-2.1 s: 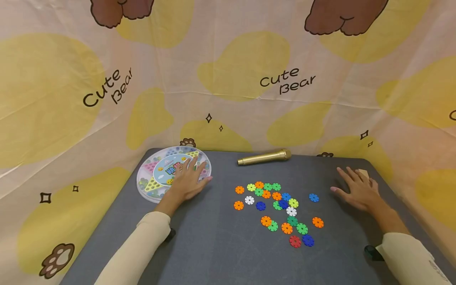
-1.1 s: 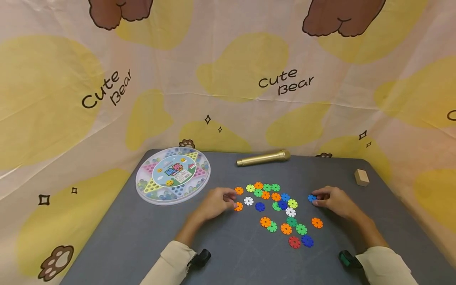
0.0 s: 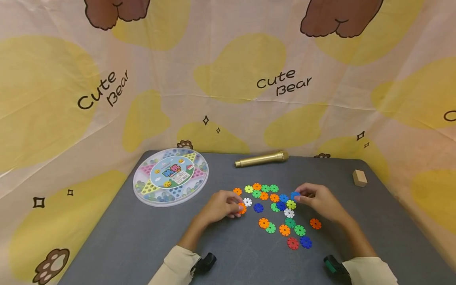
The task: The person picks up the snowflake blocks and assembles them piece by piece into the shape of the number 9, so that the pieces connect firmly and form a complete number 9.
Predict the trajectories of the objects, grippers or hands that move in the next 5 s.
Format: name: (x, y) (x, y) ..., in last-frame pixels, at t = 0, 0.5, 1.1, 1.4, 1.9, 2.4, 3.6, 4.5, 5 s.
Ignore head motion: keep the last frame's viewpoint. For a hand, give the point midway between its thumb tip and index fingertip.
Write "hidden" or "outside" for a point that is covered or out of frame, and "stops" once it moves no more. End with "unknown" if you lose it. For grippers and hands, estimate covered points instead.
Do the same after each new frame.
orange snowflake block: (242, 208) (251, 199) (254, 198) (256, 199) (258, 201) (254, 200) (251, 199) hidden hidden
light blue snowflake block: (295, 196) (273, 194) (264, 195) (263, 196) (264, 196) (263, 198) (260, 199) stops
orange snowflake block: (316, 224) (316, 224) (316, 224) (316, 224) (316, 224) (316, 224) (316, 224) (315, 223) (302, 204)
left hand: (242, 208) (250, 197) (253, 196) (254, 197) (256, 198) (262, 201) (259, 202) stops
right hand: (293, 198) (271, 196) (263, 199) (261, 199) (262, 201) (261, 203) (304, 217) (315, 224) (300, 205)

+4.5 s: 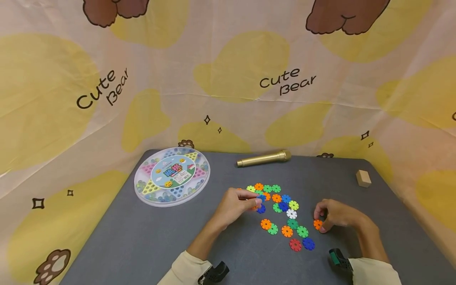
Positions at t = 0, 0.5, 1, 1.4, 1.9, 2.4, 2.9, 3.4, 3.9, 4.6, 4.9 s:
orange snowflake block: hidden hidden (256, 211) (259, 213) (258, 213) (258, 215) (263, 215) (259, 224) stops
light blue snowflake block: (261, 198) (262, 201) (265, 204) (266, 205) (265, 206) (265, 207) (268, 209) (265, 217) (261, 216) stops
orange snowflake block: (318, 225) (305, 206) (286, 199) (277, 201) (273, 202) (271, 204) (274, 203) (271, 210) (267, 209) stops
left hand: (258, 201) (259, 202) (261, 205) (263, 207) (264, 208) (265, 209) (265, 203) (267, 207) (264, 206) stops
right hand: (318, 226) (303, 207) (284, 199) (275, 201) (271, 200) (270, 202) (270, 202) (268, 209) (279, 216) (299, 222) (299, 226)

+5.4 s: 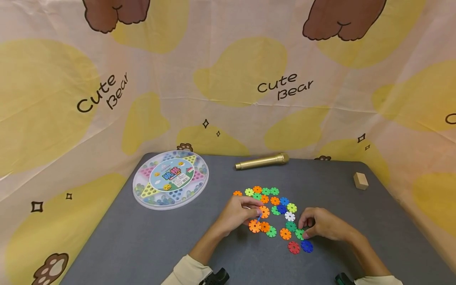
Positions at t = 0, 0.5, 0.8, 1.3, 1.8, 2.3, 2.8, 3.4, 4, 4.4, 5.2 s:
orange snowflake block: (255, 226) (255, 227) (253, 227) (253, 225) (251, 218) (251, 218) (253, 220) (252, 223) (246, 223) stops
light blue snowflake block: (259, 219) (259, 220) (258, 220) (258, 219) (255, 210) (255, 211) (257, 213) (256, 217) hidden hidden hidden
orange snowflake block: (264, 212) (264, 212) (263, 213) (263, 212) (260, 202) (260, 203) (261, 205) (257, 205) (251, 204) (251, 205) hidden
green snowflake block: (301, 234) (302, 234) (298, 225) (283, 208) (272, 199) (269, 199) (267, 202) (266, 203) (261, 204) stops
left hand: (261, 210) (262, 210) (261, 210) (259, 209) (255, 200) (256, 200) (257, 202) (263, 205) stops
right hand: (298, 235) (299, 236) (296, 227) (282, 210) (271, 202) (268, 203) (266, 205) (264, 207) (262, 208) (271, 210) (295, 231)

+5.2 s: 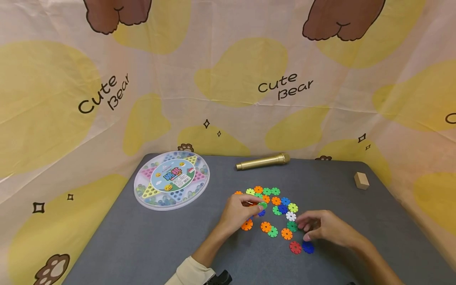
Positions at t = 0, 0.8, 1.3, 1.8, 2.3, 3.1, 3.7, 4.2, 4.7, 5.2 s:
orange snowflake block: (247, 225) (247, 226) (247, 225) (246, 224) (248, 224) (249, 227) (249, 229) (249, 226) (258, 236) (256, 243)
light blue snowflake block: hidden hidden hidden (252, 218) (253, 217) (252, 220) (251, 222) (255, 224) (259, 227) (255, 234)
green snowflake block: (263, 206) (263, 207) (263, 207) (263, 206) (264, 206) (265, 208) (265, 208) (263, 206) (262, 211) (261, 217)
dark blue snowflake block: (308, 247) (307, 246) (309, 246) (291, 219) (277, 207) (272, 206) (272, 208) (269, 206) (270, 207) (267, 211)
right hand: (296, 231) (302, 247) (305, 247) (288, 220) (274, 206) (269, 204) (268, 206) (267, 204) (269, 205) (266, 209)

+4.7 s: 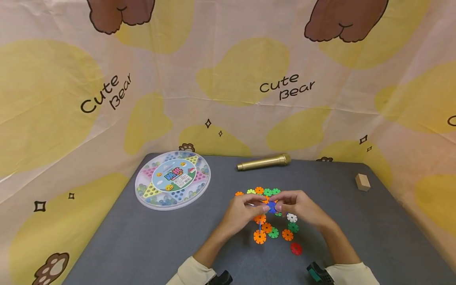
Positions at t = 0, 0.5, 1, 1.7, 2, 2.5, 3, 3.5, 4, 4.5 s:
orange snowflake block: (259, 237) (257, 244) (256, 242) (258, 245) (258, 246) (259, 246) (259, 246) (256, 244) (256, 241) (257, 238)
orange snowflake block: (261, 219) (256, 225) (253, 223) (255, 225) (255, 226) (256, 226) (255, 226) (254, 224) (253, 221) (252, 219)
dark blue snowflake block: (271, 207) (268, 212) (264, 211) (266, 212) (266, 213) (267, 213) (267, 213) (265, 210) (263, 208) (262, 207)
red snowflake block: (296, 249) (296, 249) (296, 249) (296, 249) (296, 249) (296, 249) (294, 242) (279, 212) (272, 205) (271, 204)
right hand: (270, 205) (267, 210) (270, 211) (288, 236) (292, 244) (294, 251) (291, 243) (277, 214) (271, 207) (270, 206)

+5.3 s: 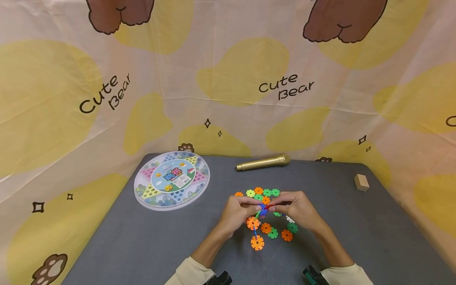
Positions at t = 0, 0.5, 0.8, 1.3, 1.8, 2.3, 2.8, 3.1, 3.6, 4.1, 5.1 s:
light blue snowflake block: (255, 233) (253, 233) (248, 237) (246, 233) (253, 236) (255, 238) (255, 237) (254, 238) stops
orange snowflake block: (253, 223) (251, 224) (247, 229) (244, 226) (248, 228) (249, 230) stops
green snowflake block: (258, 215) hidden hidden hidden (249, 219) (251, 222) stops
red snowflake block: (269, 207) (269, 206) (264, 210) (257, 204) (257, 204) (259, 207) (258, 205) (259, 207) stops
yellow-green snowflake block: (293, 209) (293, 209) (293, 209) (293, 209) (293, 209) (293, 209) (293, 207) (287, 204) (274, 206) (271, 207) (267, 207)
right hand: (266, 209) (266, 210) (261, 212) (278, 200) (290, 201) (290, 208) (292, 207) (285, 203) (271, 205) (269, 205) (265, 206)

